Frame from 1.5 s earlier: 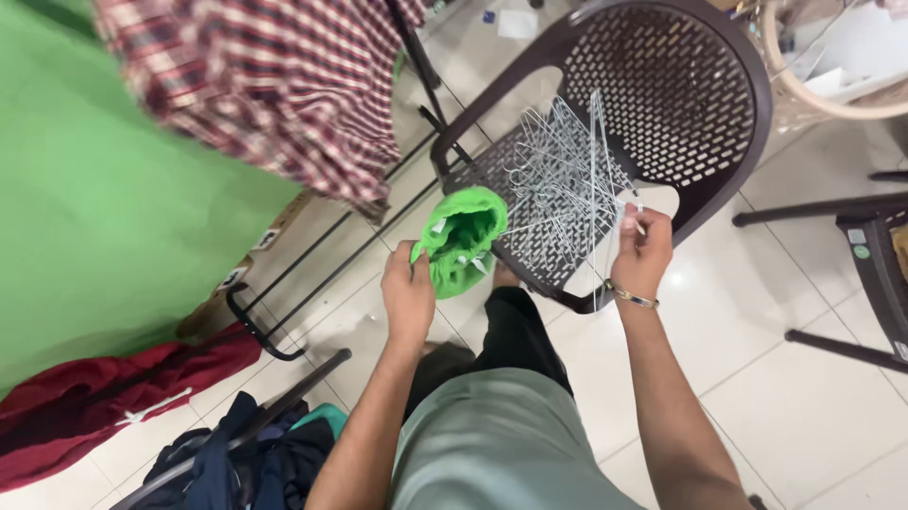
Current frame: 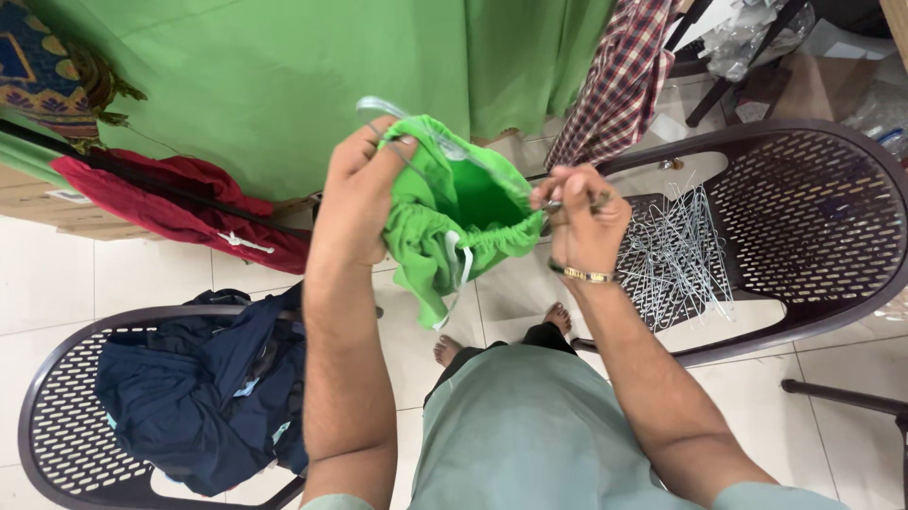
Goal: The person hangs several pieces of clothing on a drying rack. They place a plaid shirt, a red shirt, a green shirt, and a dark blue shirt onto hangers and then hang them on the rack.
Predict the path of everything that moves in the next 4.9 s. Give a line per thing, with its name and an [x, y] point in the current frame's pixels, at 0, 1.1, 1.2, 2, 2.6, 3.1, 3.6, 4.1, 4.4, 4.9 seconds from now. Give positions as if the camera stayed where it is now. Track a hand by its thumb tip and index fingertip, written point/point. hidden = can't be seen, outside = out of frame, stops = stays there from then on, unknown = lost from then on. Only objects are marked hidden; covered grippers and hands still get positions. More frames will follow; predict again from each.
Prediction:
green drawstring pants: [454, 213] [449, 238] [458, 238] [519, 244] [519, 235] [521, 229] [475, 230] [506, 245] [515, 252] [491, 232]
white wire hanger: [454, 152] [455, 212] [462, 222] [474, 188] [524, 183] [522, 169] [497, 185] [507, 193] [513, 201] [493, 179]
left hand: [408, 142]/[419, 143] [382, 173]/[385, 152] [392, 170]/[393, 150] [408, 170]/[401, 145] [446, 199]/[423, 152] [454, 195]/[457, 178] [375, 149]/[397, 120] [421, 184]/[457, 153] [465, 199]/[475, 154] [362, 187]/[373, 155]
right hand: [577, 179]/[562, 172] [514, 253]/[537, 259] [511, 253]/[536, 261] [486, 188]/[493, 179] [518, 147]/[516, 148] [536, 135]/[528, 134] [517, 178]/[517, 172] [525, 182]/[523, 180] [508, 178]/[515, 175] [525, 197]/[520, 129]

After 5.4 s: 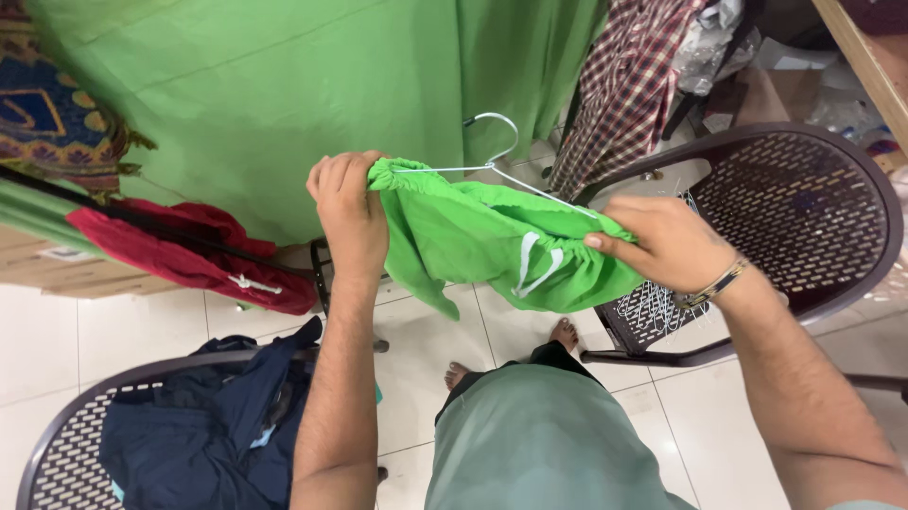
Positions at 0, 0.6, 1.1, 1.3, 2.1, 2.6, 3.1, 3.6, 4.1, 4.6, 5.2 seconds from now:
green drawstring pants: [490, 238] [546, 154] [666, 73] [713, 30] outside outside outside [342, 90] [132, 153] [145, 160] [127, 164]
white wire hanger: [492, 177] [569, 32] outside outside outside outside outside outside [23, 87] [40, 80] [27, 97]
red plaid shirt: [617, 92] [617, 92] [617, 92] [617, 92] [617, 92] [617, 92] outside [325, 15] [75, 129] [86, 134] [104, 132]
left hand: [369, 182]/[383, 157] [506, 74]/[462, 20] outside outside outside outside/[667, 12] [574, 23]/[556, 53] [317, 135]/[294, 125] [94, 188]/[104, 205] [110, 176]/[98, 184] [84, 176]/[108, 184]
right hand: [591, 244]/[611, 232] [636, 153]/[610, 149] [759, 58]/[726, 45] outside outside outside [626, 31]/[646, 20] [401, 130]/[395, 101] [194, 185]/[174, 157] [160, 193]/[147, 171] [147, 207]/[136, 178]

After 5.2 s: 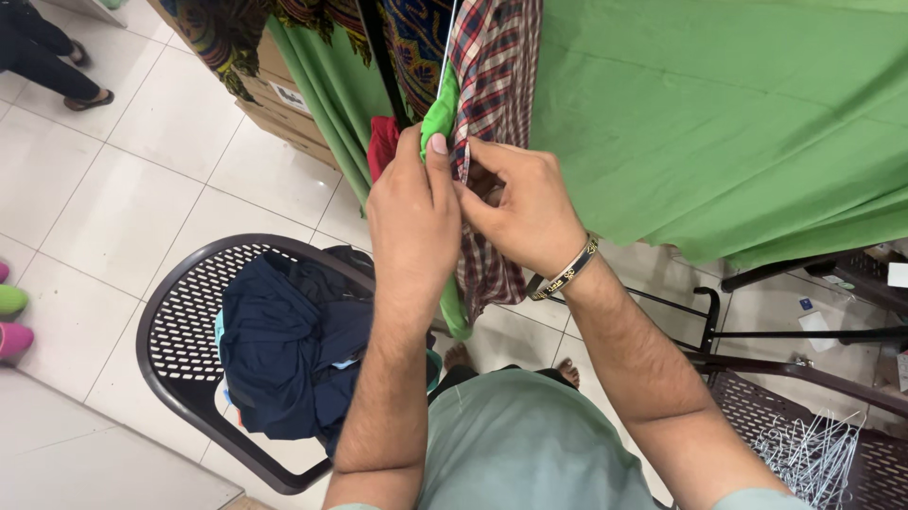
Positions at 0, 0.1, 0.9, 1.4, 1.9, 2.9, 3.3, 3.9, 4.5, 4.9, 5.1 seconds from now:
green drawstring pants: [441, 113] [443, 114] [516, 132] [469, 140] [408, 98] [405, 131] [444, 146] [439, 226] stops
white wire hanger: [450, 42] [451, 48] [532, 60] hidden hidden hidden hidden hidden hidden hidden hidden
red plaid shirt: [490, 120] [492, 125] [558, 130] [509, 172] [476, 107] [548, 184] [546, 185] [415, 103] stops
navy drawstring shorts: [288, 344] [288, 344] [288, 344] [288, 344] [288, 344] [288, 344] [288, 344] [288, 344] [288, 344] [272, 320] [264, 324]
left hand: [438, 137]/[434, 140] [444, 139]/[430, 132] [550, 192]/[512, 137] [451, 162]/[426, 124] [463, 155]/[416, 164] [488, 168]/[462, 194] [539, 199]/[485, 187] [322, 325]/[322, 318] [345, 312]/[323, 287] [281, 323]/[271, 332] [223, 330]/[213, 334]
right hand: [452, 185]/[459, 152] [452, 186]/[457, 151] [558, 189]/[568, 144] [529, 198]/[538, 158] [539, 209]/[548, 176] [669, 268]/[667, 246] [613, 286]/[610, 270] [354, 340]/[352, 332] [358, 328]/[358, 325] stops

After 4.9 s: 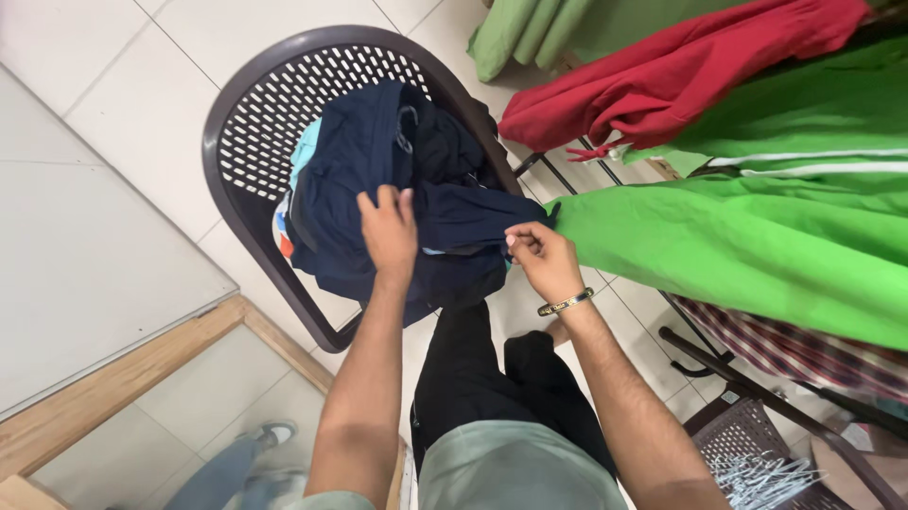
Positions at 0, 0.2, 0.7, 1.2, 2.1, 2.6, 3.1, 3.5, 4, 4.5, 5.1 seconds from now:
navy drawstring shorts: [390, 177] [404, 187] [470, 282] [767, 473] outside outside outside outside [762, 493] [722, 469] [722, 472]
left hand: [411, 191]/[395, 195] [374, 179]/[362, 178] [521, 310]/[555, 256] outside outside outside outside outside outside outside/[769, 493] outside/[768, 494]
right hand: [510, 239]/[508, 234] [518, 243]/[515, 238] [575, 304]/[580, 270] [854, 500]/outside outside outside outside outside [681, 507]/[678, 505] [692, 492]/[695, 495] [688, 503]/[693, 502]

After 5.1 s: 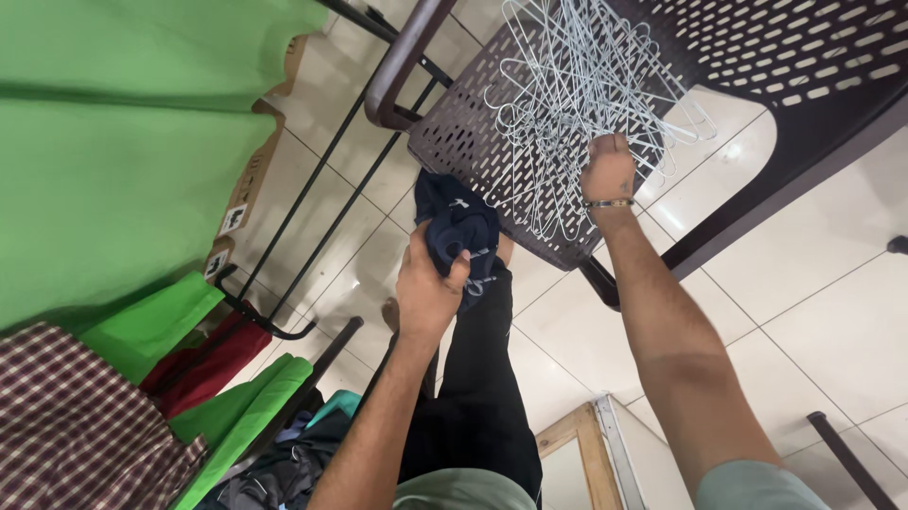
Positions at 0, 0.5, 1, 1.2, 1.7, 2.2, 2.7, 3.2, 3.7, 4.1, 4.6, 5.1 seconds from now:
navy drawstring shorts: [458, 231] [421, 262] [346, 321] [294, 372] [194, 482] [285, 435] [261, 478] [204, 496] outside outside outside outside
white wire hanger: hidden [518, 118] [128, 447] [72, 496] outside outside outside outside outside outside outside outside
left hand: [467, 252]/[430, 220] [398, 268]/[363, 241] [234, 327]/[272, 287] [159, 391]/[222, 321] outside/[104, 456] [258, 427]/[184, 413] [126, 486]/[162, 436] outside/[117, 466] outside outside outside outside
right hand: [597, 156]/[592, 151] [544, 255]/[539, 253] [356, 509]/[343, 509] outside outside outside outside outside outside outside outside outside

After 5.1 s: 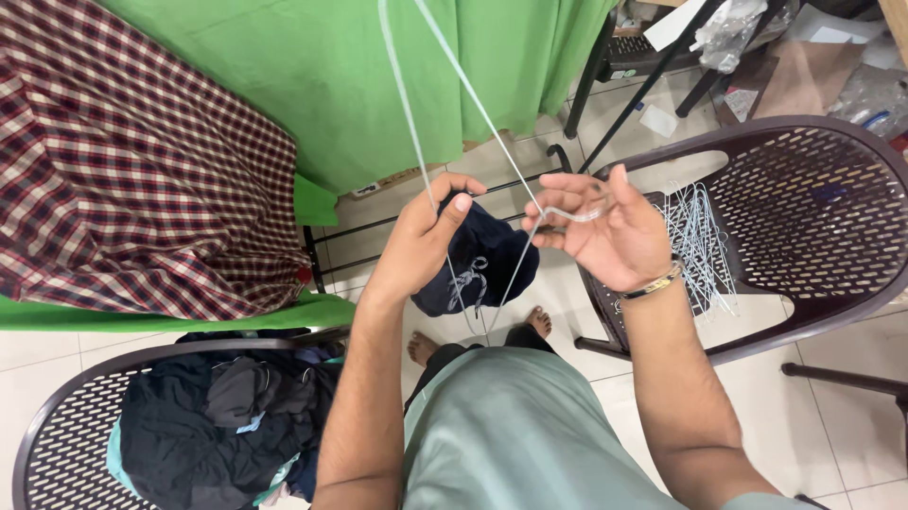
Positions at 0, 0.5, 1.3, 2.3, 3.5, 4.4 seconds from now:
navy drawstring shorts: [480, 258] [468, 249] [430, 221] [472, 245] [490, 257] [486, 263]
white wire hanger: [480, 177] [542, 168] [444, 206] [471, 219] [486, 213] [491, 225]
left hand: [471, 197]/[480, 195] [475, 209]/[473, 160] [377, 180]/[359, 115] [447, 186]/[460, 159] [416, 218]/[400, 173] [410, 238]/[403, 204]
right hand: [617, 168]/[541, 177] [647, 189]/[635, 153] [536, 241]/[527, 228] [498, 232]/[496, 233] [495, 190]/[492, 181] [473, 207]/[490, 185]

